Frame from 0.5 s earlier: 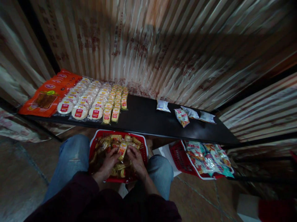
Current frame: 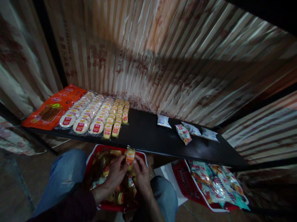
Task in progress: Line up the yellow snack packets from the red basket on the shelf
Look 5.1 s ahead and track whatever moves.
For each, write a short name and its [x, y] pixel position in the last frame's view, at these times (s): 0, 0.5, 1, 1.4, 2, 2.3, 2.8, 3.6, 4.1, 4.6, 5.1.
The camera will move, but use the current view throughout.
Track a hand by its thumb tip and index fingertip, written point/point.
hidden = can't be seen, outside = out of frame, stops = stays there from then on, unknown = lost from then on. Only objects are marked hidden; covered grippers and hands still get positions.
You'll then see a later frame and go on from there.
yellow snack packet with red label: [130, 157] [133, 136] [130, 130] [130, 124] [128, 123] [126, 123] stops
left hand: [128, 162]/[129, 157] [131, 140]/[130, 135] [127, 138]/[127, 127] [127, 138]/[129, 126] [128, 139]/[129, 126] [127, 139]/[129, 126] [126, 138]/[128, 126] [127, 136]/[129, 125] [127, 137]/[129, 126] [127, 137]/[129, 125] [127, 145]/[134, 135]
right hand: [135, 161]/[133, 155] [136, 139]/[136, 134] [132, 131]/[132, 128] [131, 129]/[132, 126] [129, 127]/[130, 123] [129, 127]/[129, 123] [129, 127]/[128, 124] [131, 123]/[129, 122] [131, 123]/[129, 122] [131, 124]/[128, 123] [134, 134]/[130, 131]

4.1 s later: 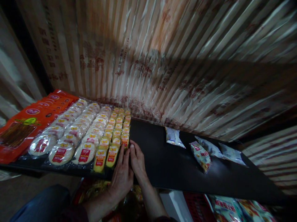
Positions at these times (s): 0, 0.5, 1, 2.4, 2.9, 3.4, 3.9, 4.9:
yellow snack packet with red label: hidden hidden hidden hidden [114, 200] [115, 214] [121, 217] [124, 209]
left hand: [127, 167]/[129, 148] [126, 167]/[130, 148] [127, 182]/[136, 165] [110, 211]/[115, 194] [116, 206]/[116, 199] [119, 212]/[122, 208] [125, 209]/[126, 200] [125, 201]/[122, 199]
right hand: [132, 146]/[129, 142] [132, 147]/[128, 143] [136, 164]/[131, 157] [123, 218]/[118, 210] [125, 208]/[122, 202] [126, 206]/[125, 195] [130, 206]/[128, 200] [127, 213]/[125, 208]

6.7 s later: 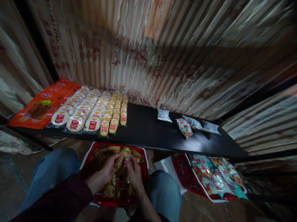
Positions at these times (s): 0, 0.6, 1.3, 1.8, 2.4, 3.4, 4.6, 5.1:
yellow snack packet with red label: [121, 158] [125, 157] [129, 147] [130, 127] [126, 122] [124, 122] [122, 124] [122, 124]
left hand: [123, 155]/[124, 157] [122, 159]/[123, 159] [123, 155]/[127, 148] [125, 141]/[130, 131] [124, 139]/[126, 126] [122, 139]/[127, 126] [117, 164]/[123, 154] [124, 159]/[124, 156]
right hand: [128, 159]/[125, 161] [124, 162]/[123, 158] [131, 150]/[133, 145] [131, 132]/[133, 126] [128, 127]/[128, 122] [127, 126]/[126, 124] [133, 159]/[131, 151] [129, 161]/[126, 154]

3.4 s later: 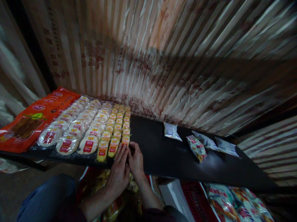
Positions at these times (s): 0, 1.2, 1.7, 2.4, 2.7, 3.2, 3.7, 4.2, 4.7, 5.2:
yellow snack packet with red label: hidden hidden [124, 180] [118, 188] [121, 193] [126, 196] [126, 197] [126, 199] [130, 190] [133, 188]
left hand: [123, 165]/[129, 147] [116, 197]/[123, 181] [124, 189]/[124, 184] [112, 194]/[113, 187] [117, 199]/[118, 193] [123, 196]/[125, 190] [122, 197]/[124, 190] [125, 203]/[126, 191] [128, 197]/[127, 187] [132, 193]/[131, 187]
right hand: [129, 147]/[128, 143] [136, 190]/[133, 178] [130, 191]/[127, 181] [129, 184]/[127, 178] [129, 186]/[127, 180] [136, 189]/[134, 177] [138, 186]/[134, 178] [137, 185]/[135, 177] [139, 189]/[136, 181] [139, 191]/[137, 181]

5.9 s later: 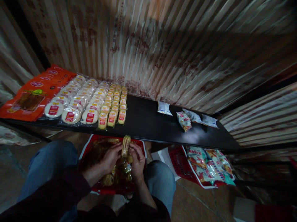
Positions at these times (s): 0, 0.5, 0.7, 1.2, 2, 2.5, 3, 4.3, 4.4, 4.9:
yellow snack packet with red label: [126, 146] [123, 145] [124, 145] [126, 145] [128, 140] [127, 132] [128, 124] [123, 121] stops
left hand: [126, 146]/[127, 144] [122, 145]/[124, 145] [123, 145]/[126, 145] [128, 146]/[125, 145] [122, 145]/[125, 140] [119, 138]/[124, 131] [119, 132]/[123, 124] stops

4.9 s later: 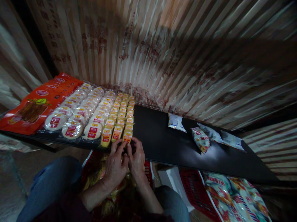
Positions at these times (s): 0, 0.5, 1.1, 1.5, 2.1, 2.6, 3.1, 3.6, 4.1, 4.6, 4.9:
left hand: [123, 155]/[127, 142] [123, 155]/[127, 142] [123, 155]/[128, 141] [123, 155]/[128, 140] [123, 180]/[131, 171] [113, 195]/[117, 181] [99, 175]/[95, 161] [119, 189]/[121, 173] [101, 162]/[101, 157] [116, 181]/[119, 169] [107, 183]/[107, 169]
right hand: [130, 144]/[131, 138] [130, 144]/[132, 138] [130, 144]/[131, 138] [131, 144]/[131, 138] [133, 169]/[130, 165] [138, 186]/[138, 179] unknown

